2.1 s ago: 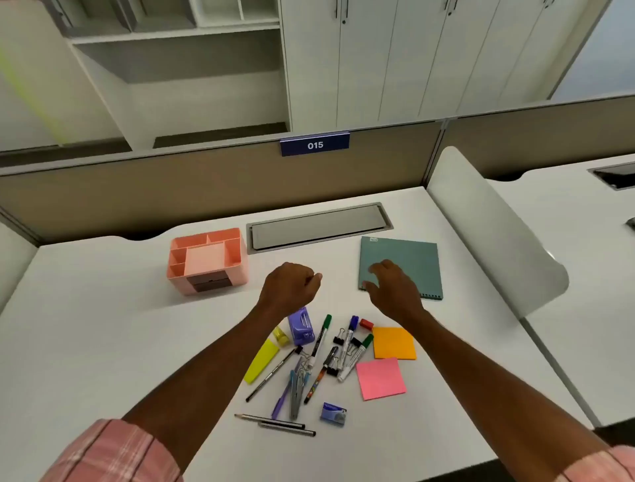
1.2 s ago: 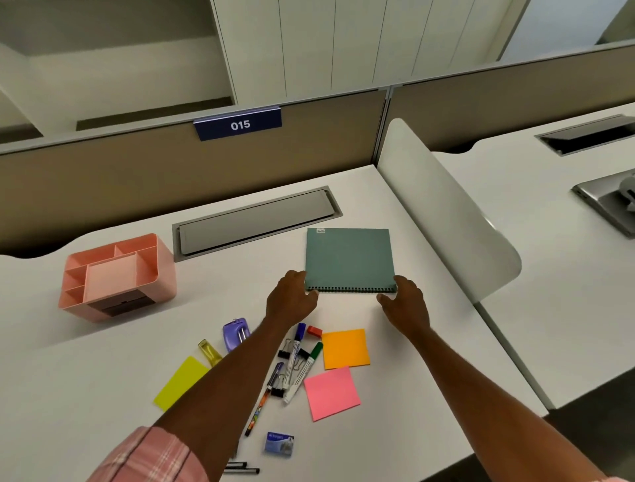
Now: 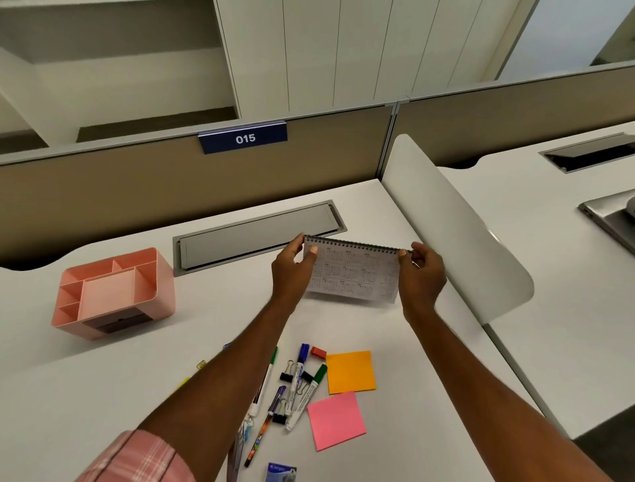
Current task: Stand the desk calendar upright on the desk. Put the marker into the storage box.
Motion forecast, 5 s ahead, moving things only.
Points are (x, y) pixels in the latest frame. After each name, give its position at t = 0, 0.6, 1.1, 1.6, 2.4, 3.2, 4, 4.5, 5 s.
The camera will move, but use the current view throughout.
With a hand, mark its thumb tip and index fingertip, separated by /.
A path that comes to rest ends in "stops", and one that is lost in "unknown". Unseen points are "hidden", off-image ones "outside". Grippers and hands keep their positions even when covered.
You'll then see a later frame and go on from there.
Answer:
green spiral desk calendar: (353, 270) (354, 254) (352, 258) (352, 265) (353, 264) (353, 265) (358, 264) stops
left hand: (312, 247)/(301, 233) (311, 240)/(303, 222) (310, 254)/(296, 226) (304, 287)/(303, 264) (301, 297)/(306, 265) (303, 293)/(301, 266) (292, 308)/(291, 285) (297, 377)/(295, 364) (298, 403)/(295, 384)
right hand: (405, 252)/(415, 245) (409, 243)/(415, 235) (398, 253)/(411, 251) (377, 292)/(387, 275) (383, 310)/(386, 278) (380, 303)/(383, 281) (379, 322)/(395, 300) (326, 386)/(320, 364) (328, 385)/(313, 383)

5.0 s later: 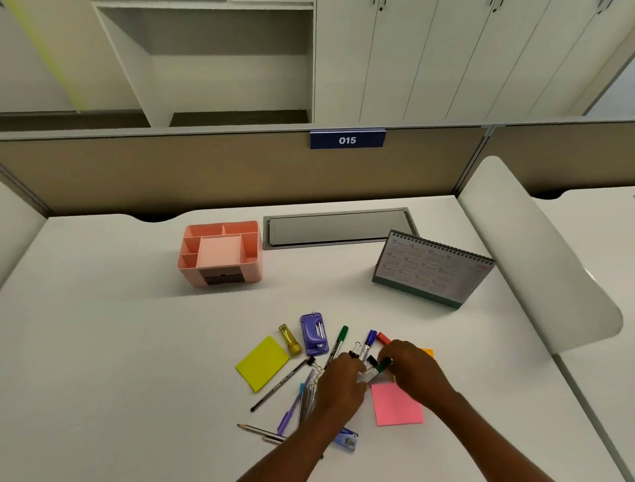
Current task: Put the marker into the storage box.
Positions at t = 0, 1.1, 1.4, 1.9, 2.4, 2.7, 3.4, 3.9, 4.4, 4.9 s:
green-capped white marker: (372, 373) (190, 253) (174, 226) (182, 238) stops
blue-capped white marker: (366, 347) (366, 347) (366, 347) (366, 347) (366, 347) (366, 347) (366, 347) (361, 362) (357, 348) (333, 326)
left hand: (366, 378)/(363, 362) (186, 247)/(175, 224) (166, 221)/(161, 205) (171, 228)/(168, 219) (176, 232)/(171, 224) (179, 233)/(168, 220) (319, 314)/(314, 291) (333, 331)/(331, 316) (350, 335)/(344, 319) (334, 317)/(329, 294)
right hand: (392, 370)/(379, 364) (301, 329)/(293, 319) (307, 333)/(300, 325) (314, 340)/(311, 333) (319, 346)/(316, 338) (320, 345)/(316, 337) (374, 347)/(365, 336) (389, 355)/(372, 345) (378, 338)/(364, 332) (356, 320)/(346, 311)

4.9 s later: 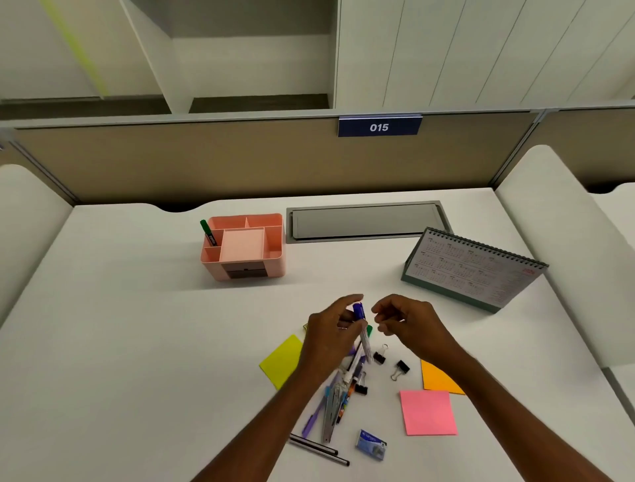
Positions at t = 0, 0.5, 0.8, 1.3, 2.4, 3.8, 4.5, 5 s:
blue-capped white marker: (363, 331) (229, 245) (191, 222) (206, 223) (211, 231) stops
green-capped marker with black label: (358, 354) (358, 354) (358, 354) (358, 354) (358, 354) (367, 357) (293, 291) (200, 228)
left hand: (364, 321)/(359, 296) (220, 232)/(216, 221) (183, 207)/(177, 198) (202, 210)/(197, 203) (208, 225)/(200, 218) (337, 311)/(338, 303) (298, 280)/(294, 257) (191, 208)/(186, 204)
right hand: (387, 324)/(377, 315) (389, 348)/(380, 345) (387, 348)/(378, 347) (385, 347)/(378, 346) (386, 344)/(380, 341) (364, 325)/(368, 323) (327, 290)/(327, 284) (352, 333)/(349, 331)

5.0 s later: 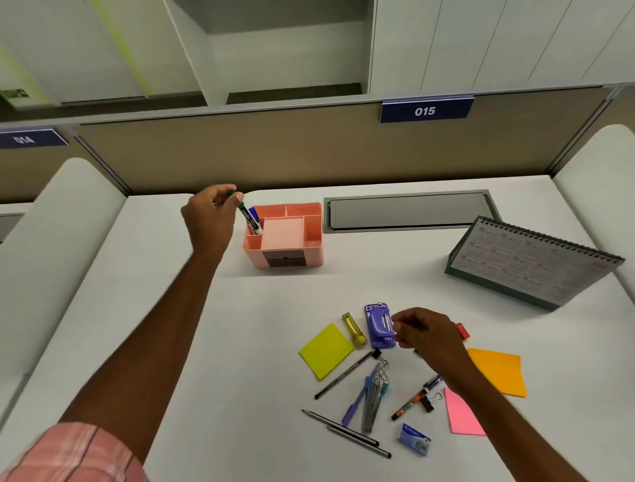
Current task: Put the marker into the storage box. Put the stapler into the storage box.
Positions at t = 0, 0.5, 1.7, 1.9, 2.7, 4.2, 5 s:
purple stapler: (379, 325) (379, 325) (379, 325) (379, 325) (381, 325) (311, 220) (314, 235)
left hand: (239, 195)/(235, 191) (246, 207)/(239, 203) (248, 215)/(241, 204) (252, 217)/(243, 207) (381, 314)/(372, 307) (298, 216)/(300, 204) (305, 239)/(307, 227)
right hand: (397, 324)/(394, 322) (419, 346)/(415, 343) (428, 354)/(425, 350) (428, 359)/(424, 354) (392, 330)/(392, 323) (309, 230)/(319, 204) (309, 248)/(318, 227)

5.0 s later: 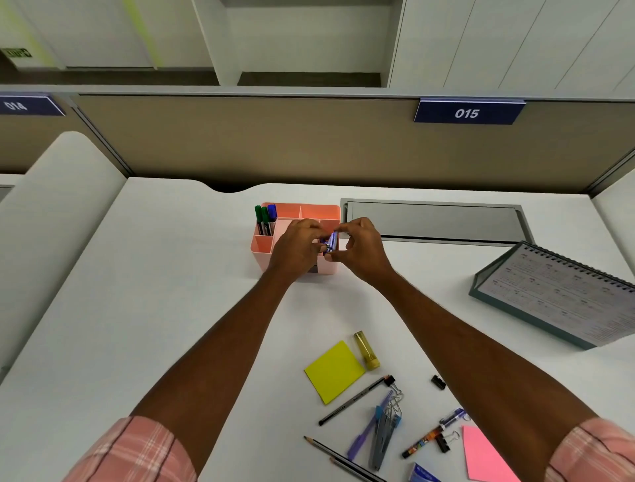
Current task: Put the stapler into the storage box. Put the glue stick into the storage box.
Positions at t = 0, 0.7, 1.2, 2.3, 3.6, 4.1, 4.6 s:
yellow glue stick: hidden hidden hidden (366, 350) (283, 239) (283, 233) (280, 230)
left hand: (321, 247)/(324, 234) (323, 253)/(325, 244) (327, 250)/(328, 236) (353, 361)/(351, 340) (287, 243)/(272, 236) (285, 229)/(269, 228) (282, 224)/(268, 226)
right hand: (325, 258)/(336, 235) (328, 262)/(332, 242) (340, 264)/(347, 233) (380, 373)/(362, 329) (318, 310)/(318, 281) (329, 318)/(329, 291) (337, 321)/(336, 295)

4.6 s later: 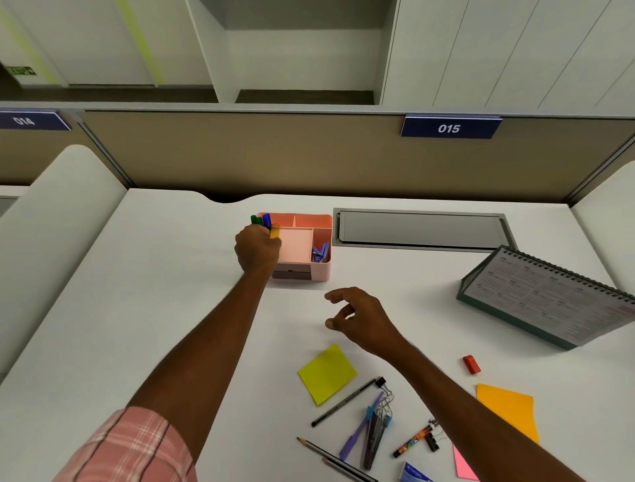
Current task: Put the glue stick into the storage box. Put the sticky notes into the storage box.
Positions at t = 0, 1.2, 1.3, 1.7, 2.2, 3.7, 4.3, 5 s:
yellow sticky note pad: (326, 375) (336, 368) (336, 368) (334, 342) (327, 236) (314, 218) (317, 220) (313, 224)
left hand: (276, 231)/(263, 233) (337, 369)/(327, 341) (335, 367)/(329, 343) (324, 325)/(322, 322) (314, 219)/(312, 215) (301, 213)/(300, 210) (306, 219)/(303, 211) (394, 281)/(393, 269)
right hand: (329, 323)/(328, 298) (339, 384)/(342, 352) (338, 384)/(340, 350) (353, 338)/(351, 335) (350, 225)/(344, 222) (330, 214)/(329, 215) (322, 225)/(328, 217) (395, 282)/(393, 272)

